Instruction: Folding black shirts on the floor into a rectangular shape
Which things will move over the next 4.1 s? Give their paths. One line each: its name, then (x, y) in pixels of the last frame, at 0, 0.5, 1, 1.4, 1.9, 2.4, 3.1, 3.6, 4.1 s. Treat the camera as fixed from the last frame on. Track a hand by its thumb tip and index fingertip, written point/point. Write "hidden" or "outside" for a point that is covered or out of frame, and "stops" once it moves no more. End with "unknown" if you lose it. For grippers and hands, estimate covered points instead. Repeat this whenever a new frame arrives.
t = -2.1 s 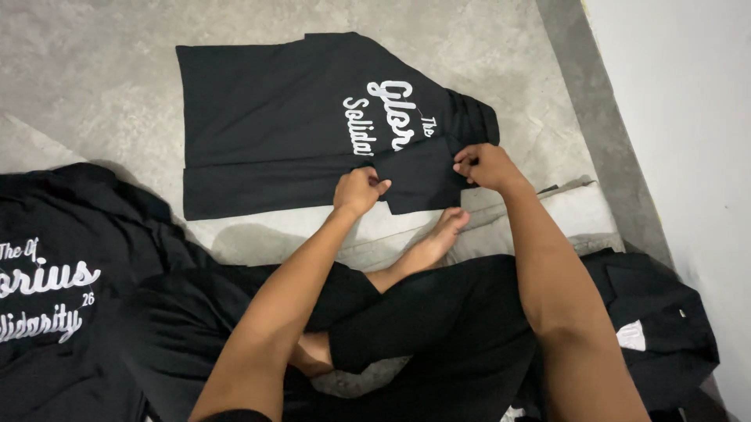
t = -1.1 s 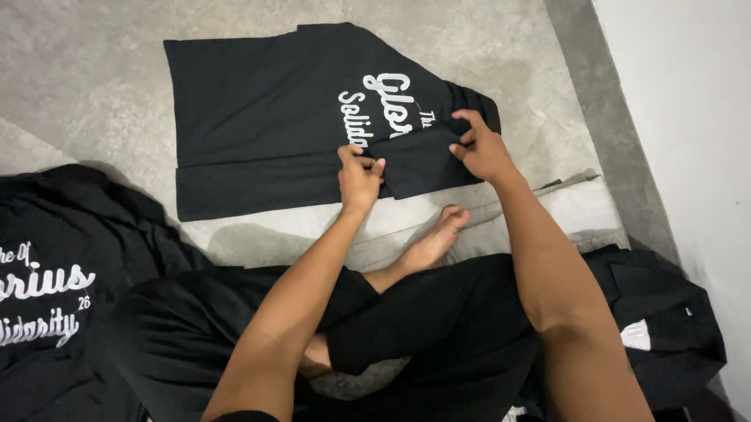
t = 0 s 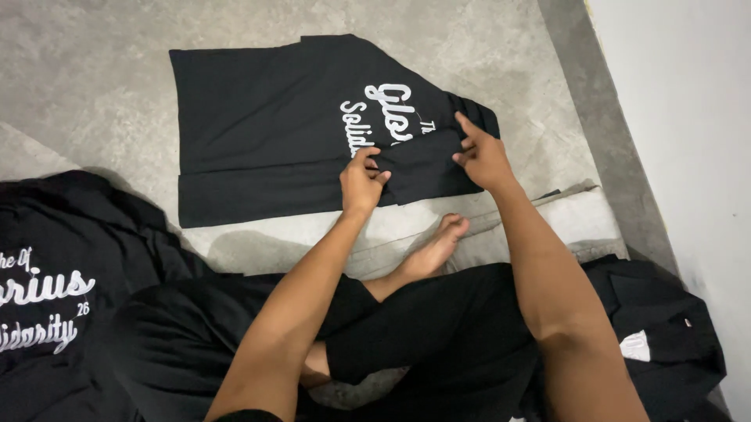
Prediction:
black shirt with white lettering: (329, 127) (330, 129) (330, 129) (333, 130) (330, 134) (346, 164) (340, 169) stops
left hand: (386, 174)/(378, 152) (405, 179)/(390, 167) (414, 183)/(402, 150) (365, 192)/(339, 151) (249, 217)/(229, 169) (257, 243)/(244, 195) (245, 171)/(226, 151) (214, 106)/(202, 90) (200, 131)/(193, 122)
right hand: (458, 158)/(460, 115) (435, 164)/(433, 158) (420, 187)/(413, 163) (420, 187)/(414, 162) (425, 185)/(416, 156) (441, 202)/(433, 177) (452, 140)/(445, 124) (436, 89)/(426, 78) (405, 99)/(406, 106)

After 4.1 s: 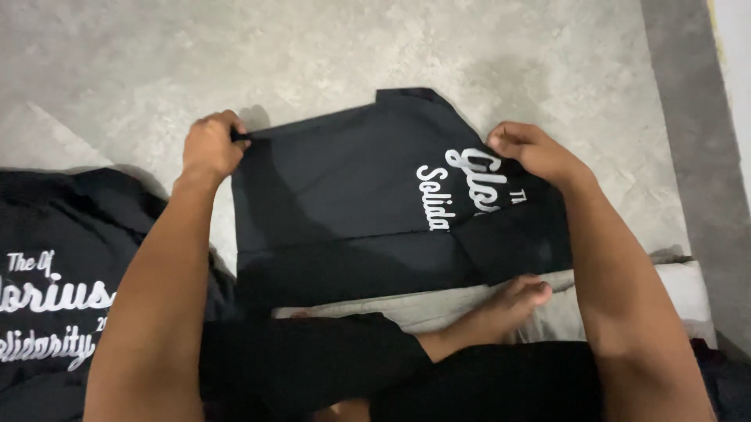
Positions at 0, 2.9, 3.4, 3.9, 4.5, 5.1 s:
left hand: (245, 144)/(238, 134) (281, 209)/(259, 166) stops

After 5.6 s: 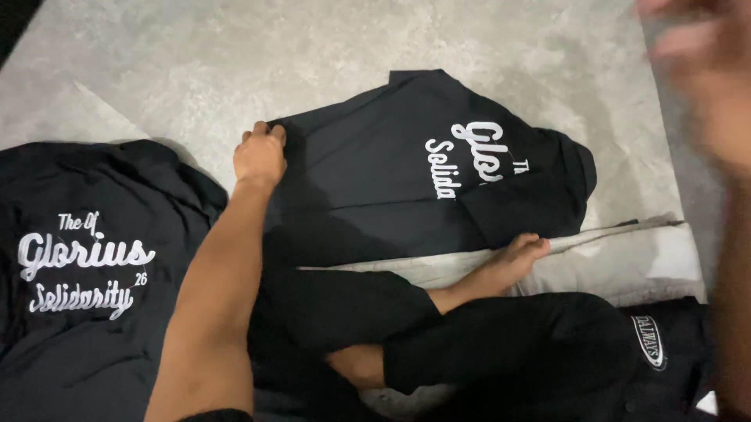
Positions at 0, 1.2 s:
black shirt with white lettering: (420, 176) (412, 224)
right hand: (595, 84)/(597, 49) (515, 312)/(450, 301)

